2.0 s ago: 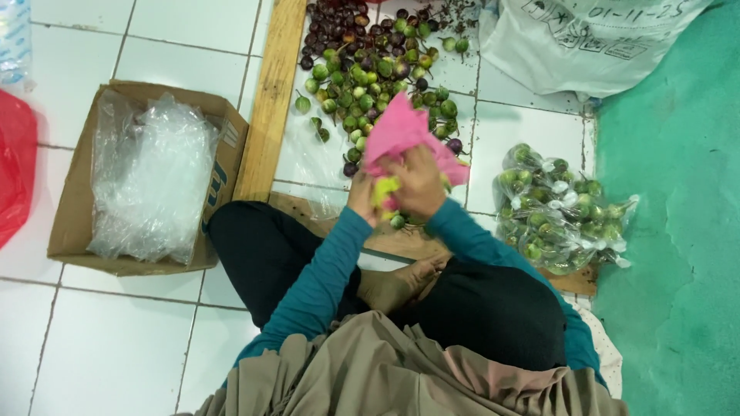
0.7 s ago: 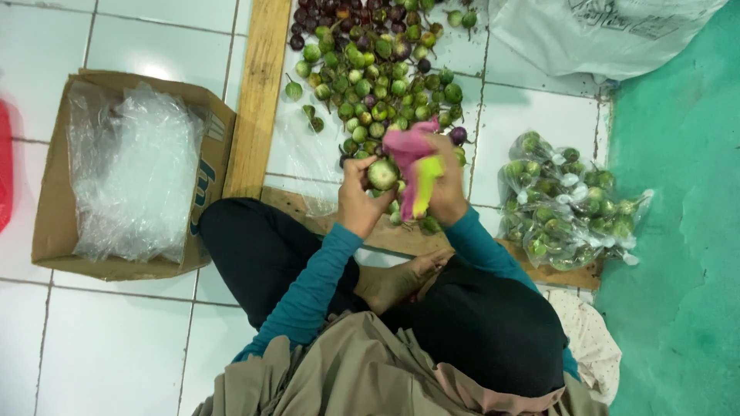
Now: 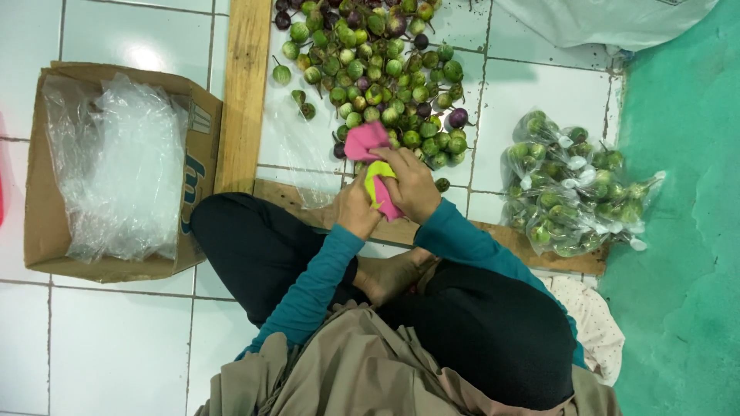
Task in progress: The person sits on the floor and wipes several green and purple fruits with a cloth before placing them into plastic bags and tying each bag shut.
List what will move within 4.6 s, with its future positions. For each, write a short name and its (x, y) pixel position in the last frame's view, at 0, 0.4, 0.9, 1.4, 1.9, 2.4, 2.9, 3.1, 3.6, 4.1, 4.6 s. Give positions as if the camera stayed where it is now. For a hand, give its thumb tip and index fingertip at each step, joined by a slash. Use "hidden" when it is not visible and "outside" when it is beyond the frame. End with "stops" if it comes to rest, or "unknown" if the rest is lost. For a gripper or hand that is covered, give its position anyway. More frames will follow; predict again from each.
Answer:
pink and yellow cloth: (376, 168) (398, 161) (407, 160) (394, 195) (409, 178) (391, 190) (494, 178) (463, 192) (448, 199) stops
small clear plastic bag: (301, 156) (301, 156) (301, 156) (301, 156) (301, 156) (301, 156) (301, 156) (301, 156) (301, 156) (301, 156) (334, 197)
round green fruit: hidden hidden (399, 176) (391, 176) (384, 176) (401, 206) (404, 210) (391, 213) (375, 198) (388, 154) (380, 163)
left hand: (385, 198)/(378, 177) (396, 193)/(388, 159) (400, 192)/(390, 166) (392, 186)/(375, 154) (392, 187)/(381, 161) (416, 218)/(408, 209) (406, 218)/(402, 195) (394, 221)/(389, 198) (371, 206)/(363, 181) (318, 208)/(316, 203) (343, 210)/(342, 205)
right hand: (377, 171)/(373, 152) (399, 160)/(395, 138) (422, 144)/(414, 142) (406, 155)/(396, 158) (416, 156)/(411, 146) (402, 168)/(399, 158) (506, 161)/(515, 153) (468, 184)/(479, 171) (371, 176)/(378, 190) (399, 136)/(399, 144) (393, 146)/(387, 150)

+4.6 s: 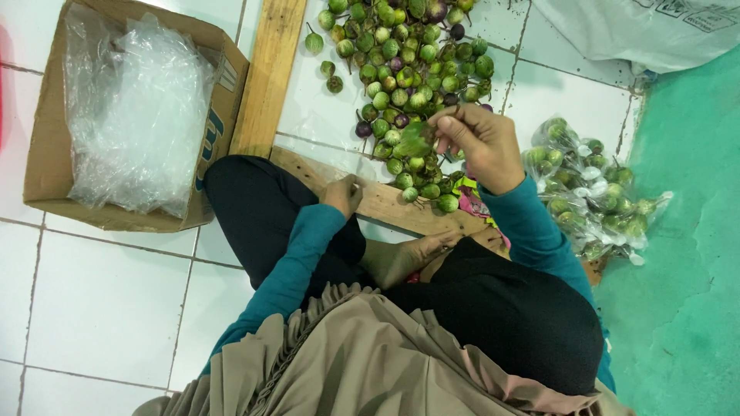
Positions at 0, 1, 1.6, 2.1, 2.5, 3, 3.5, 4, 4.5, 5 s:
pink and yellow cloth: (472, 199) (472, 199) (472, 199) (472, 199) (472, 199) (538, 168) hidden hidden (617, 166) outside
small clear plastic bag: (353, 173) (385, 169) (384, 170) (376, 153) (391, 151) (438, 147) stops
round green fruit: (416, 139) (395, 152) (373, 161) (354, 168) (361, 155) (368, 140) stops
round green fruit: hidden hidden hidden hidden (417, 191) (435, 178) (453, 165) (485, 184) (474, 177) (464, 169)
left hand: (359, 188)/(358, 184) (378, 178)/(382, 163) (383, 168)/(390, 162) (344, 139)/(350, 130) (360, 171)/(372, 167) (407, 207)/(419, 192) (452, 183)/(453, 159) (478, 196)/(480, 165) (451, 178)/(445, 152) (454, 171)/(449, 132)
right hand: (442, 119)/(433, 123) (396, 162)/(404, 169) (393, 181)/(397, 177) (406, 159)/(395, 150) (477, 159)/(476, 151) (491, 193)/(503, 185) (528, 161)/(530, 148) (518, 142)/(507, 143) (455, 139)/(456, 116) (514, 133)/(500, 117)

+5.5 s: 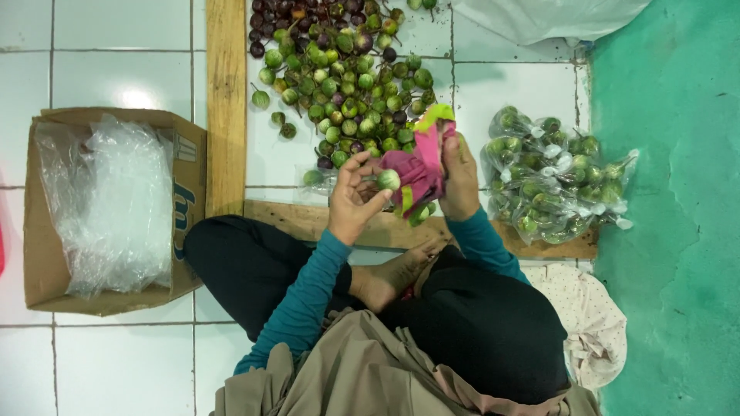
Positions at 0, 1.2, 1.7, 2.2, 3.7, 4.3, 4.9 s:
pink and yellow cloth: (421, 165) (413, 180) (408, 177) (405, 172) (440, 199) stops
small clear plastic bag: (321, 180) (321, 180) (321, 180) (321, 180) (321, 180) (341, 185) (321, 201)
round green fruit: (388, 180) (389, 188) (385, 191) (392, 190) (398, 205) (398, 194) (360, 193)
left hand: (387, 191)/(367, 156) (392, 199)/(386, 179) (392, 201)/(379, 181) (398, 199)/(381, 182) (400, 210)/(386, 195) (383, 205)/(380, 207) (320, 197)/(319, 194)
right hand: (435, 140)/(429, 123) (419, 166)/(411, 156) (420, 162)/(415, 160) (405, 167)/(413, 146) (398, 197)/(401, 200) (402, 183)/(403, 188) (317, 181)/(319, 181)

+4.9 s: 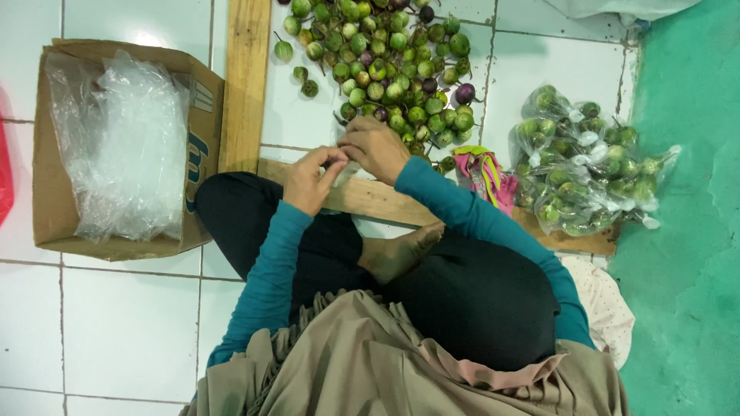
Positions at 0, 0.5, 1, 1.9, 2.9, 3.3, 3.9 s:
pink and yellow cloth: (486, 177) (486, 177) (486, 177) (537, 154) (638, 354) (437, 315) (429, 297)
small clear plastic bag: (347, 165) (349, 160) (303, 125) stops
round green fruit: (382, 163) (345, 157) (339, 148) stops
left hand: (346, 162)/(345, 158) (332, 168)/(333, 164) (386, 171)/(392, 157) (448, 170)/(446, 163) (475, 145)/(478, 149) (448, 153)/(450, 141) (451, 159)/(443, 131)
right hand: (342, 145)/(343, 145) (363, 144)/(352, 141) (476, 163)/(477, 155) (488, 192)/(507, 187) (508, 107)/(503, 107) (449, 147)/(449, 137) (443, 148)/(453, 148)

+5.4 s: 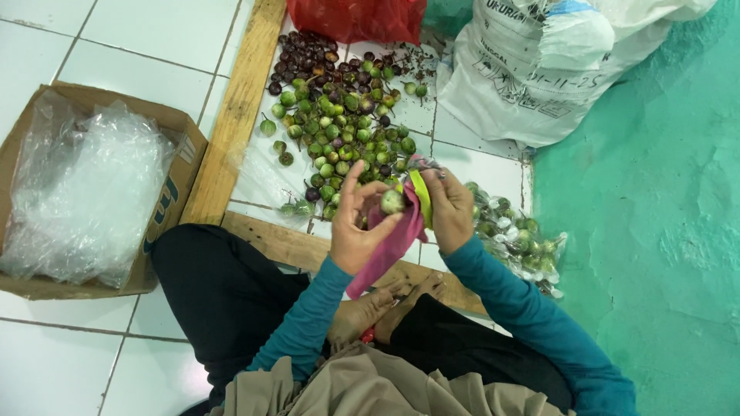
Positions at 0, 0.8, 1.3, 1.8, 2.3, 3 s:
pink and yellow cloth: (395, 231) (392, 221) (391, 207) (430, 235) (381, 229) (381, 229)
small clear plastic bag: (275, 185) (275, 185) (275, 185) (275, 185) (275, 185) (301, 188)
pale green round fruit: (392, 202) (380, 208) (373, 211) (374, 180) (351, 193) (366, 190)
left hand: (401, 215)/(358, 162) (388, 215)/(354, 168) (392, 207)/(360, 160) (377, 192)/(350, 151) (357, 187)/(358, 179) (294, 195)/(293, 197)
right hand: (425, 172)/(414, 179) (383, 200)/(399, 207) (379, 198)/(393, 188) (455, 221)/(473, 222) (356, 204)/(350, 179) (353, 202)/(353, 184)

